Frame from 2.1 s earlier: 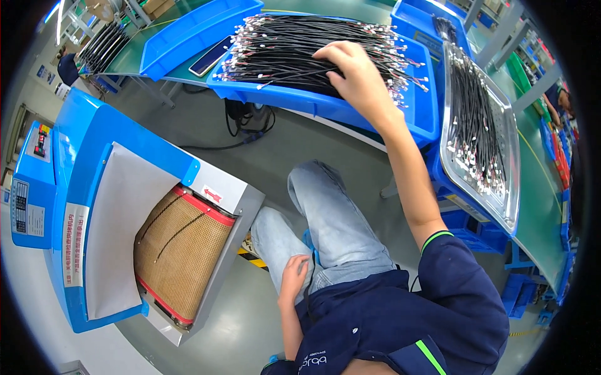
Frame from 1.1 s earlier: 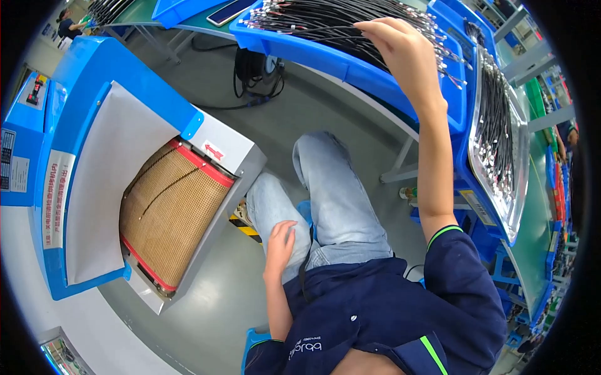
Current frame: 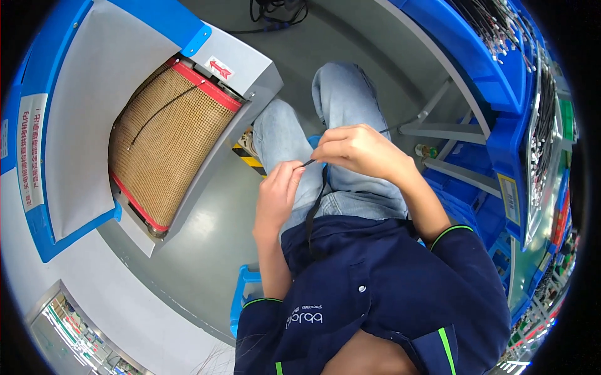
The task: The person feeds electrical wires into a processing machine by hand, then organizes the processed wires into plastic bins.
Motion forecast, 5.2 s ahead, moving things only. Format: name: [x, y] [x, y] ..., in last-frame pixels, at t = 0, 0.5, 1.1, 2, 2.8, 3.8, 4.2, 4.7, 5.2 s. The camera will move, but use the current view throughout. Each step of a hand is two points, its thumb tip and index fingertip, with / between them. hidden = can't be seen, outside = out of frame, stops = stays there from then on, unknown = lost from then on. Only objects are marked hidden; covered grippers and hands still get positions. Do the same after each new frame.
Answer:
black wire with white connectors: [343, 147] [344, 146] [352, 147] [348, 152] [340, 158] [326, 155] [323, 154] [304, 149] [300, 151]
left hand: [302, 169]/[298, 164] [297, 173]/[293, 169] [301, 180]/[295, 174] [294, 176]/[290, 170] [291, 178]/[290, 173] [280, 178]/[278, 175] [266, 183]/[263, 178] [232, 189]/[229, 186] [226, 194]/[222, 191]
right hand: [324, 159]/[322, 155] [316, 168]/[309, 163] [308, 175]/[306, 168] [305, 175]/[307, 167] [305, 176]/[308, 167] [339, 158]/[332, 150] [346, 153]/[345, 146] [367, 133]/[366, 126] [361, 135]/[361, 131]

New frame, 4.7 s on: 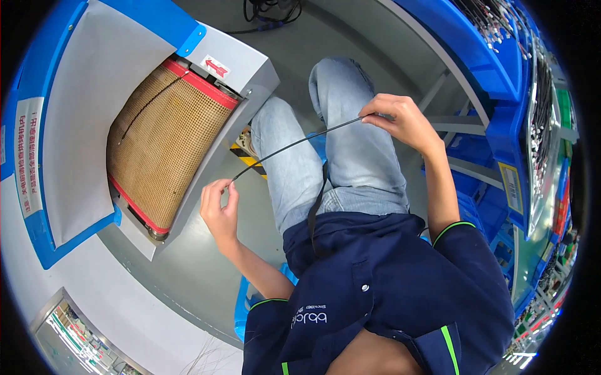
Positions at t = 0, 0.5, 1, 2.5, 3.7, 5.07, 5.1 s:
black wire with white connectors: [302, 141] [299, 142] [296, 147] [141, 134] [152, 115] stops
left hand: [230, 183]/[228, 180] [224, 189]/[220, 186] [222, 193]/[218, 190] [109, 178]/[103, 171] [300, 209]/[300, 193] [326, 180]/[323, 173] [326, 179]/[323, 172]
right hand: [366, 120]/[365, 114] [360, 123]/[360, 118] [357, 131]/[357, 127] [182, 106]/[175, 93] unknown

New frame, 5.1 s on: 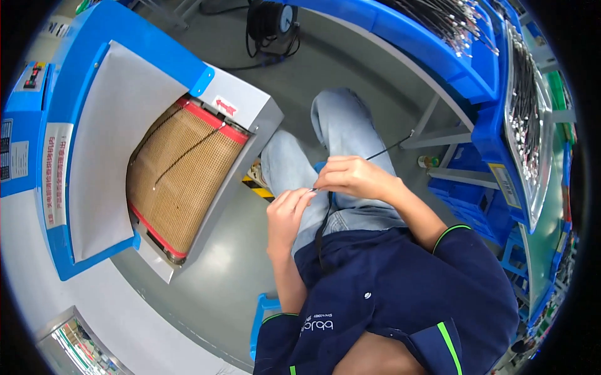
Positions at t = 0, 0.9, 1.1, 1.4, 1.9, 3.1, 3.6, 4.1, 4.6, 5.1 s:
black wire with white connectors: [357, 164] [351, 166] [351, 167] [351, 164] [341, 171] [301, 173] [301, 182] [287, 179] [192, 168] [195, 169]
left hand: [311, 195]/[308, 190] [300, 190]/[298, 183] [299, 191]/[297, 186] [298, 190]/[297, 187] [294, 193]/[292, 190] [240, 212]/[237, 209] unknown
right hand: [325, 192]/[319, 186] [309, 186]/[309, 180] [310, 188]/[310, 181] [316, 183]/[315, 177] [317, 185]/[313, 180] [351, 150]/[351, 146] [357, 159]/[356, 152] [342, 157]/[339, 152] [221, 148]/[220, 140] [240, 144]/[238, 135]

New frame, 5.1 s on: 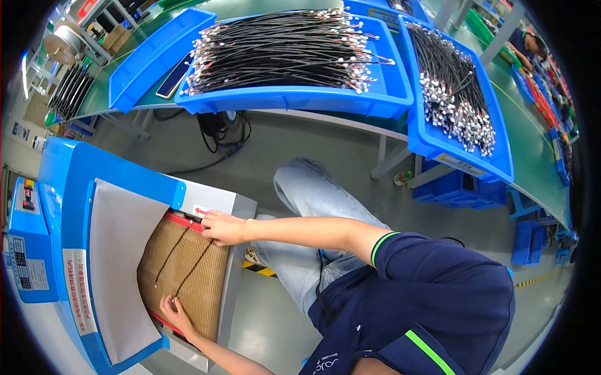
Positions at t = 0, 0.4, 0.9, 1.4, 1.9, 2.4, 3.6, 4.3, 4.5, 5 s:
black wire with white connectors: [193, 267] [177, 266] stops
black wire with white connectors: hidden hidden [363, 28] [411, 22] [373, 179] [345, 198] [282, 233] [281, 238] [281, 237] [277, 243]
left hand: [175, 298]/[170, 295] [218, 296]/[208, 290] [325, 269]/[324, 261] [331, 272]/[330, 263] [314, 266]/[295, 259] [318, 241]/[318, 241] [271, 262]/[267, 262] [268, 264]/[262, 263] stops
right hand: [214, 241]/[211, 236] [236, 133]/[232, 126] [369, 32]/[374, 31] [412, 24]/[414, 20] [384, 183]/[376, 178] [334, 229]/[327, 229] [274, 258]/[267, 257] stops

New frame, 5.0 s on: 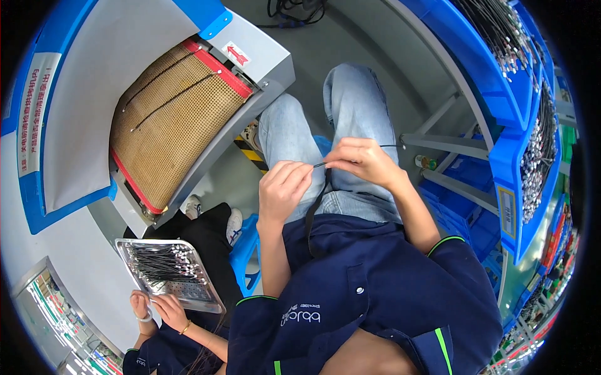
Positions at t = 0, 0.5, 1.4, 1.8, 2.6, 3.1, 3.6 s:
black wire with white connectors: [352, 152] [347, 151] [316, 146] [317, 147] [311, 154] [310, 157] [310, 159]
left hand: [308, 171]/[308, 166] [299, 170]/[300, 167] [240, 182]/[238, 179] [239, 185]/[237, 182] [230, 191]/[227, 188] stops
right hand: [330, 166]/[328, 159] [337, 162]/[334, 153] [376, 134]/[377, 128] [375, 141]/[375, 134] [375, 140]/[376, 138] [372, 144]/[374, 141] [371, 147]/[373, 144]

